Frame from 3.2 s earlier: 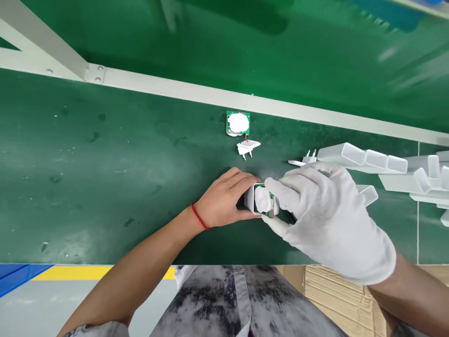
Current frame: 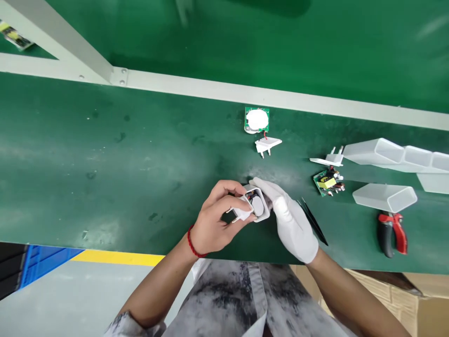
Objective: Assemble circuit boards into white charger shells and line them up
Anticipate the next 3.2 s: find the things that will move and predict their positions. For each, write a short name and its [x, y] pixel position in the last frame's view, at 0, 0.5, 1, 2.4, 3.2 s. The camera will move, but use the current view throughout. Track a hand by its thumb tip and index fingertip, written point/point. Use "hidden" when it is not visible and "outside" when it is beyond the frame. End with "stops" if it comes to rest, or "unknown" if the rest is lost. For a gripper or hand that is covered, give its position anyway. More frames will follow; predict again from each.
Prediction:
white charger shell: [257, 204] [255, 206] [253, 208] [329, 39] [390, 51]
circuit board with white plug: [255, 204] [251, 207] [247, 209] [336, 13] [404, 26]
left hand: [254, 216]/[250, 211] [255, 208]/[253, 222] [255, 226]/[246, 217] [267, 189]/[277, 180] [285, 204]/[280, 187]

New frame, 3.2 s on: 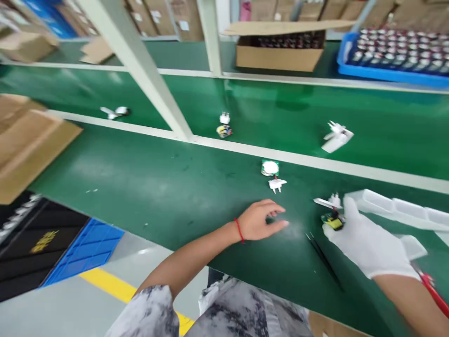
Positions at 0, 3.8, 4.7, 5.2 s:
circuit board with white plug: [333, 221] [349, 233] [293, 217] [283, 218]
white charger shell: [412, 247] [287, 221] [274, 213] [271, 213]
left hand: [287, 225]/[285, 213] [285, 233]/[289, 213] [281, 229]/[280, 206] [283, 227]/[279, 207]
right hand: [324, 211]/[327, 204] [338, 241]/[409, 190] [290, 223]/[333, 182] [280, 229]/[302, 192]

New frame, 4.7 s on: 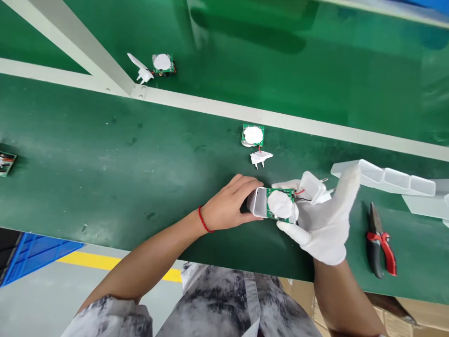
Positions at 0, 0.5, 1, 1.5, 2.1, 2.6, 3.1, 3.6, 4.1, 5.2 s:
circuit board with white plug: [281, 204] [268, 204] [266, 205] [266, 205] [263, 201] [264, 201] [258, 194] [255, 192] [253, 192] [358, 59]
white charger shell: [257, 201] [255, 203] [255, 204] [254, 203] [260, 202] [267, 212] [265, 200] [262, 198] [263, 200] [346, 84]
left hand: [265, 216]/[265, 189] [267, 214]/[264, 190] [265, 214]/[263, 189] [265, 214]/[263, 189] [266, 215]/[262, 189] [275, 200]/[265, 189] [258, 199]/[253, 187] [256, 196]/[255, 185] [256, 198]/[254, 185] [280, 201]/[283, 196]
right hand: [278, 215]/[342, 159] [264, 217]/[297, 174] [262, 218]/[289, 176] [263, 217]/[289, 174] [268, 208]/[294, 169] [261, 204]/[253, 185] [256, 189]/[255, 188] [255, 185]/[255, 186] [255, 188]/[253, 186] [325, 93]/[339, 70]

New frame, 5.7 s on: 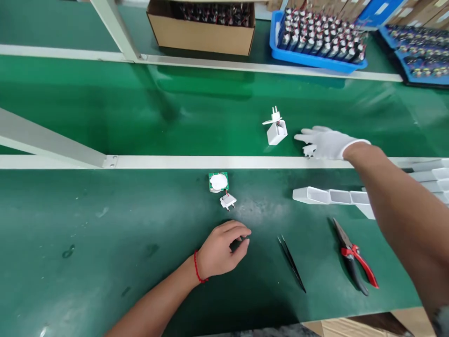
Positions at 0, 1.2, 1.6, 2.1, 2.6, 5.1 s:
circuit board with white plug: [313, 149] [309, 275] [261, 280] [251, 280] [242, 269] [238, 265]
white charger shell: [311, 196] [246, 264] [237, 251] [237, 258] [239, 254] [239, 258]
left hand: [246, 238]/[253, 237] [250, 280]/[253, 251] [242, 270]/[238, 235] [245, 281]/[238, 234] [250, 267]/[239, 237] [245, 261]/[240, 237]
right hand: [312, 147]/[300, 132] [297, 286]/[277, 216] [263, 281]/[254, 224] [260, 296]/[270, 223] [249, 287]/[266, 219] [243, 273]/[240, 227]

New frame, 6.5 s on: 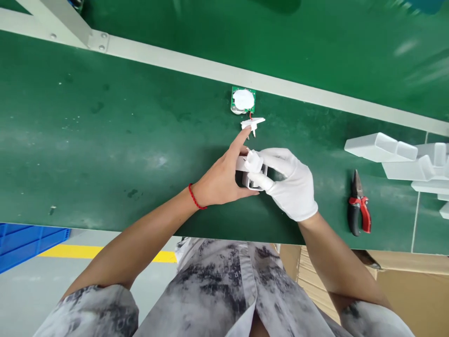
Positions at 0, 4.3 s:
circuit board with white plug: [255, 174] [279, 173]
white charger shell: [255, 178] [269, 177]
left hand: [262, 190]/[252, 125] [259, 193]/[261, 166]

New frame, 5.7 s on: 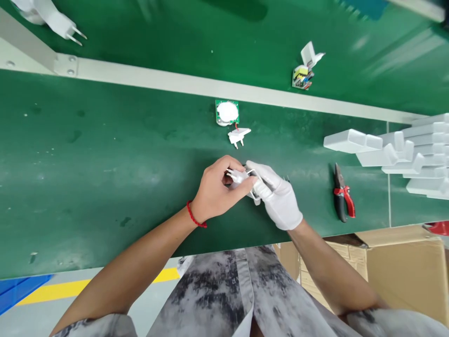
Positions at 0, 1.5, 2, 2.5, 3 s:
circuit board with white plug: [251, 183] [278, 63] [307, 74] stops
white charger shell: [258, 189] [279, 77] [308, 82] stops
circuit board with white plug: [303, 78] [303, 78] [407, 40] hidden hidden
circuit board with white plug: [32, 9] [32, 9] [163, 13] outside [190, 175]
left hand: [254, 179]/[243, 176] [241, 112]/[241, 109] [170, 57]/[159, 18] [177, 15]/[153, 7] [265, 127]/[252, 109]
right hand: [251, 179]/[243, 163] [288, 61]/[293, 42] [343, 74]/[373, 63] outside outside

